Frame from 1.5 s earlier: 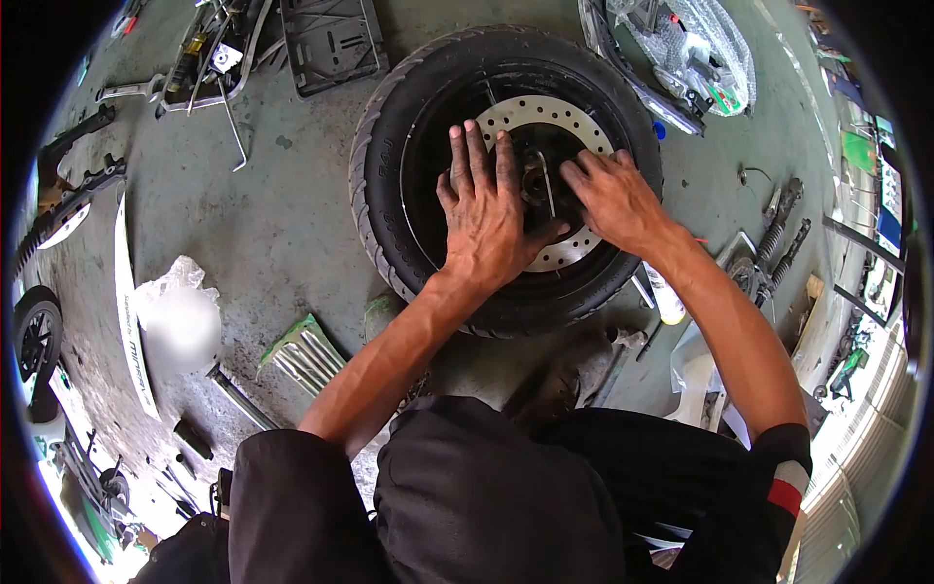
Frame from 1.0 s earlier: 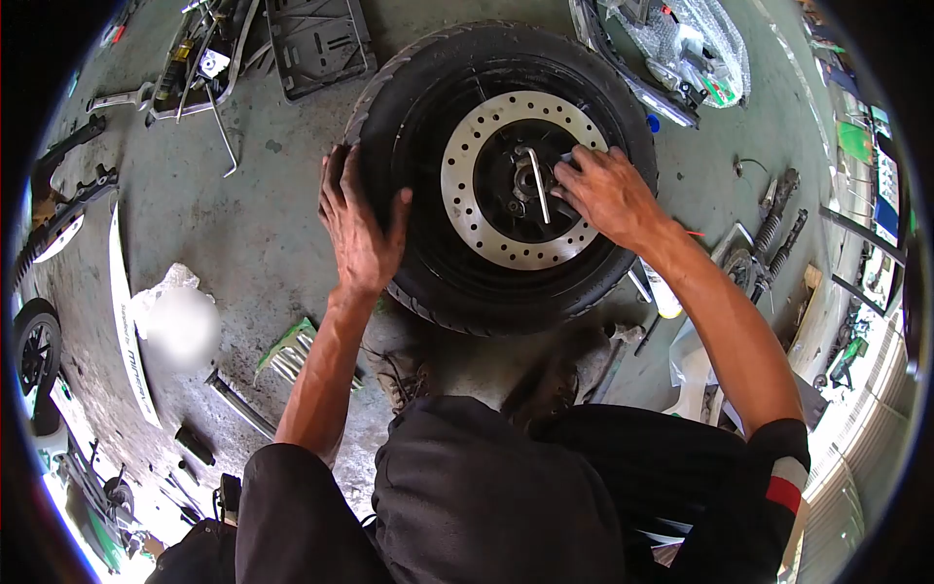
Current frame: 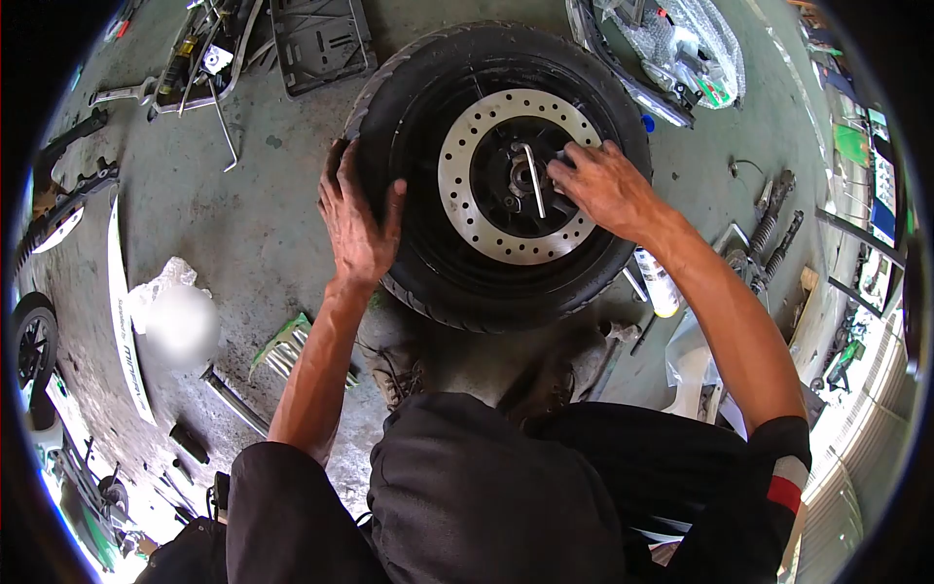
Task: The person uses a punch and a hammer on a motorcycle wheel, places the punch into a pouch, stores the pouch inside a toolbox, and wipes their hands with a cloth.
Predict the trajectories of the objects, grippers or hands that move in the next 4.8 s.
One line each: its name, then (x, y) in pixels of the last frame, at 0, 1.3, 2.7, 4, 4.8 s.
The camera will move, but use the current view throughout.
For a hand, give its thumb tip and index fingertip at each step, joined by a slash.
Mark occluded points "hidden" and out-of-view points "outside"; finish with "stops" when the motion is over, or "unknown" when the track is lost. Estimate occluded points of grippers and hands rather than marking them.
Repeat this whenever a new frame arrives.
motorcycle wheel with brake disc: (498, 177) (498, 179) (502, 149) (518, 160) (501, 176)
silver hex key: (534, 180) (534, 180) (534, 180) hidden (513, 185)
right hand: (567, 187)/(556, 170) (550, 179)/(535, 161) (515, 231)/(464, 155) (487, 126)/(504, 90) (530, 140)/(509, 154)

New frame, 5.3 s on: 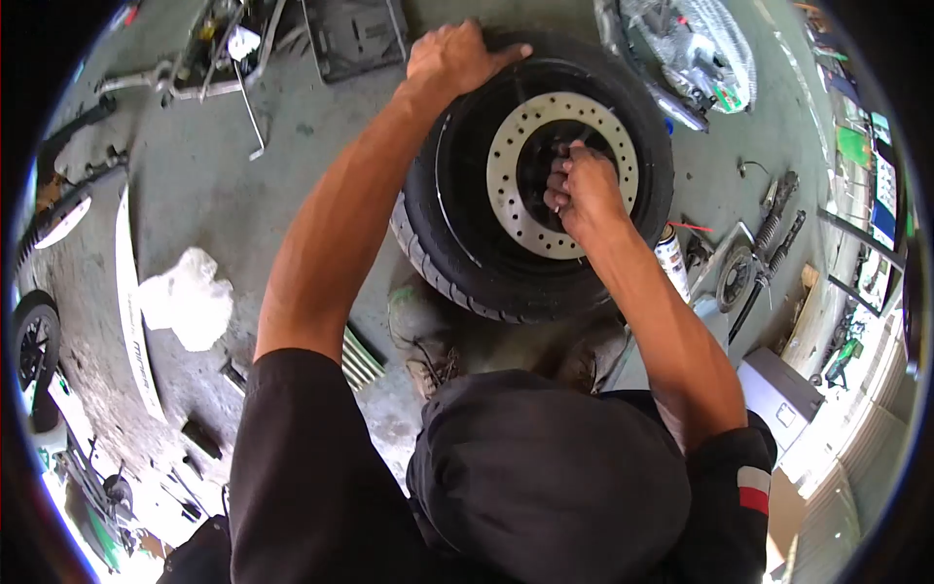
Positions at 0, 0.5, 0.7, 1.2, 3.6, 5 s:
silver hex key: (562, 187) (563, 191) (559, 203) hidden hidden (567, 106)
right hand: (577, 136)/(559, 149) (567, 195)/(573, 193) (568, 209)/(567, 198) (574, 205)/(558, 194) unknown

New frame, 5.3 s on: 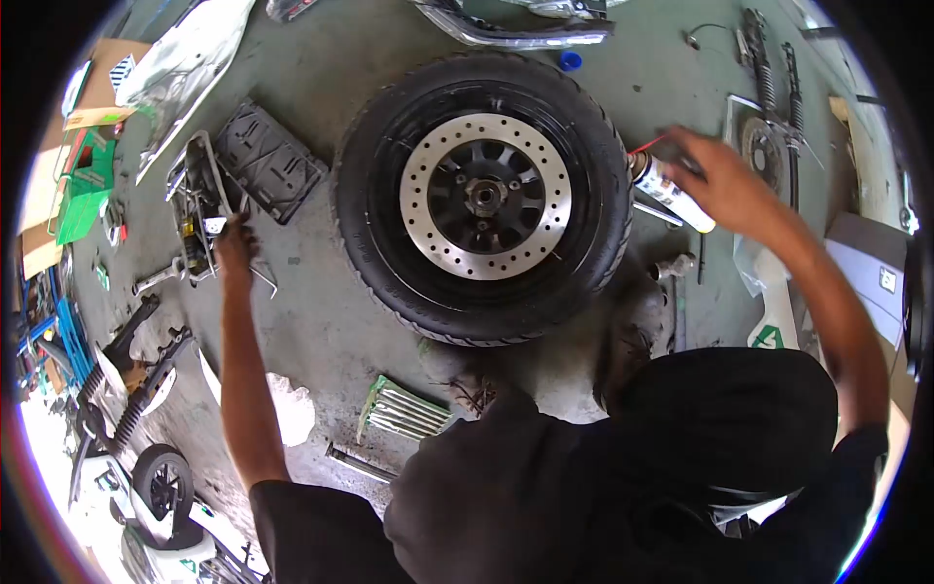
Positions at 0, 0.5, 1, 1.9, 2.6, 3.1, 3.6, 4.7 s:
steel punch: (658, 213) (658, 213) (658, 213) (518, 234) (473, 198) (462, 193) hidden hidden
ball-peen hammer: (676, 296) (679, 298) (678, 316) (678, 316) (688, 287) (506, 287) (355, 373) (371, 329)
left hand: (234, 216)/(247, 215) (497, 191)/(477, 172) (516, 190)/(524, 174) (586, 242)/(584, 222) (493, 212)/(486, 196) (494, 217)/(489, 203) (478, 235)/(479, 214) (481, 214)/(479, 192)
right hand: (667, 174)/(663, 140) (678, 308)/(683, 296) (675, 257)/(679, 235) (667, 270)/(674, 257) (681, 298)/(690, 282) (549, 269)/(479, 211) (374, 321)/(352, 300) (401, 301)/(406, 288)

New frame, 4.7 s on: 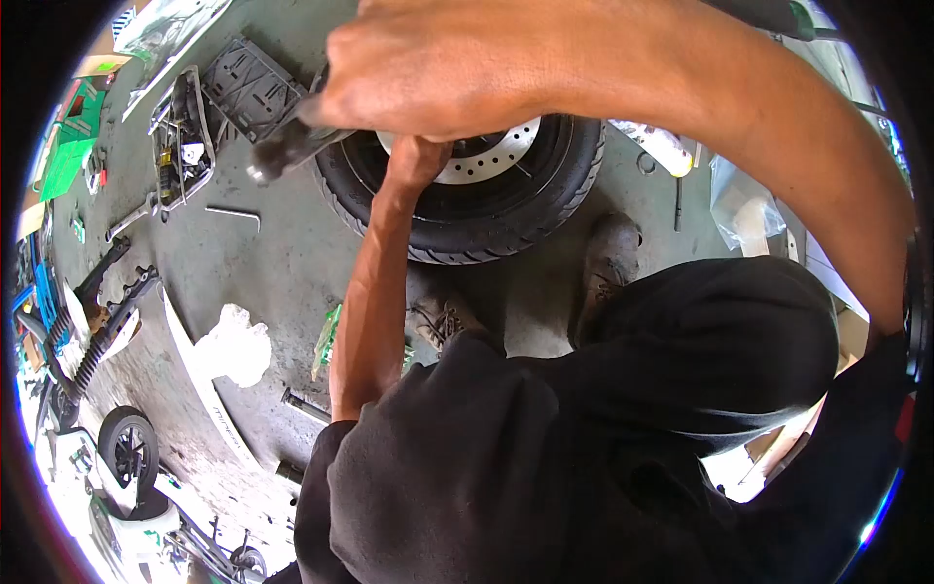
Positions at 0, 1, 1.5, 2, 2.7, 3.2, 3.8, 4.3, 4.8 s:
steel punch: hidden hidden hidden hidden (455, 78) (462, 70) (466, 76) (485, 94) (455, 71)
ball-peen hammer: (321, 128) (349, 78) (331, 20) (342, 4) outside outside outside outside outside
left hand: (451, 121)/(451, 101) (456, 119)/(454, 102) (450, 83)/(436, 75) (456, 76)/(434, 82) (455, 57)/(446, 72) (460, 49)/(455, 65) (466, 46)/(460, 55) (484, 63)/(474, 73) (473, 41)/(453, 64)
right hand: (357, 120)/(364, 111) (417, 73)/(445, 54) (408, 24)/(427, 23) (383, 8)/(412, 11) outside outside outside outside outside

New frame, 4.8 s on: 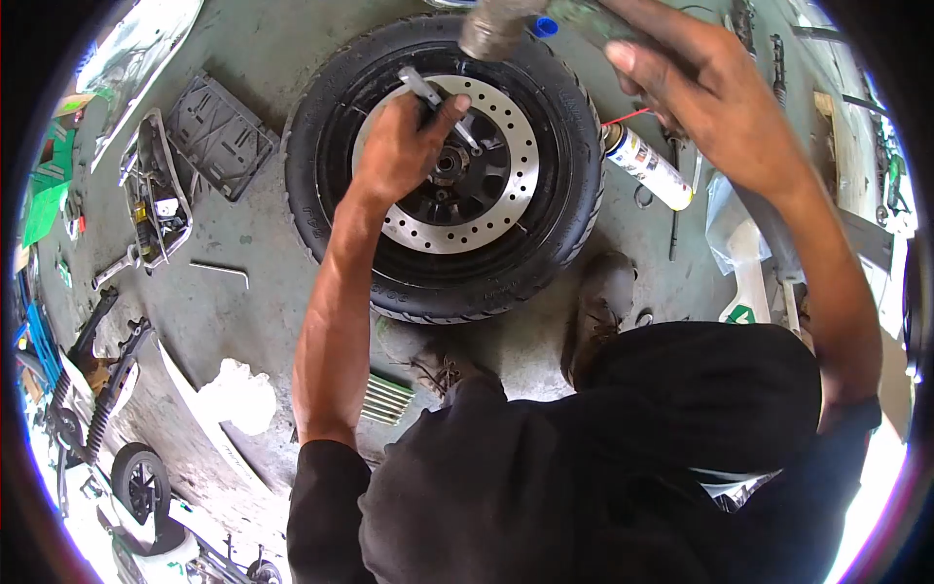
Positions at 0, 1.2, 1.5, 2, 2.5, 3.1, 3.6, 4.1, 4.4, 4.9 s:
steel punch: (441, 108) (474, 94) (476, 89) (476, 101) (507, 102) (530, 109) (533, 108) (538, 116) stops
ball-peen hammer: (591, 23) (670, 96) (716, 82) (718, 96) (724, 123) (747, 149) (738, 171) (759, 189) (736, 190) (781, 215)
left hand: (465, 98)/(441, 121) (491, 97)/(460, 105) (495, 95)/(454, 100) (497, 113)/(462, 109) (518, 114)/(487, 94) (528, 124)/(505, 111) (550, 125)/(519, 106) (546, 136)/(524, 115) stops
right hand: (611, 51)/outside (629, 39)/(596, 23) outside (584, 9)/outside (657, 26)/outside (722, 90)/(699, 60) (747, 85)/(742, 56) (778, 115)/(766, 87) (745, 128)/(736, 108) (754, 144)/(745, 120)

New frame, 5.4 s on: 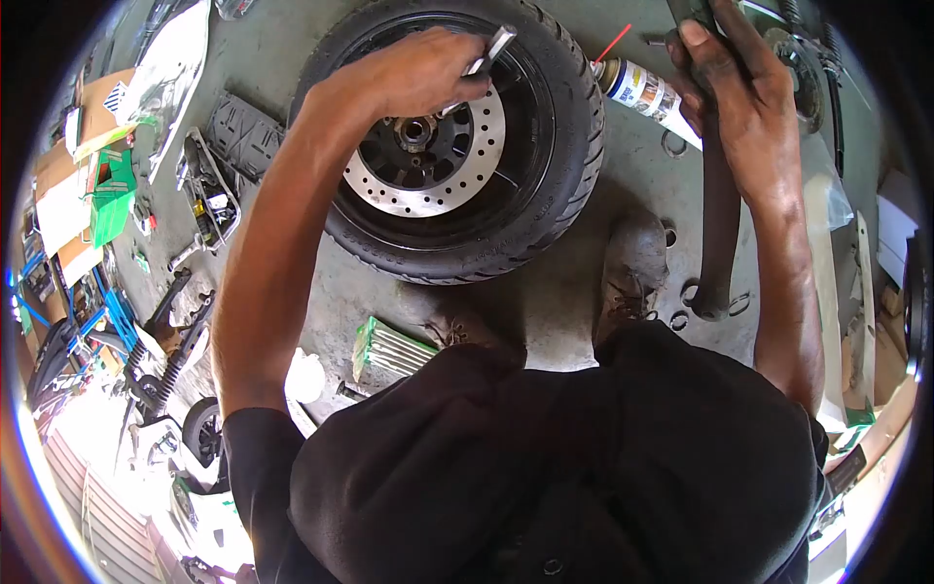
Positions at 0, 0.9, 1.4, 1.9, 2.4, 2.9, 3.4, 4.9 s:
steel punch: (480, 66) (482, 84) (484, 91) (412, 69) (434, 134) (490, 144) (492, 140) (494, 110)
ball-peen hammer: (714, 109) (711, 116) (763, 158) (648, 149) (673, 157) (680, 229) (677, 239) (624, 170)
left hand: (488, 87)/(471, 64) (480, 106)/(472, 87) (475, 113)/(486, 91) (436, 93)/(427, 76) (464, 141)/(451, 108) (516, 163)/(492, 147) (527, 153)/(495, 140) (514, 120)/(492, 111)
right hand: (692, 23)/outside (690, 137)/(694, 97) (745, 156)/(742, 128) (621, 165)/(638, 118) (647, 174)/(660, 144) (646, 239)/(655, 196) (642, 249)/(653, 205) (619, 202)/(635, 141)

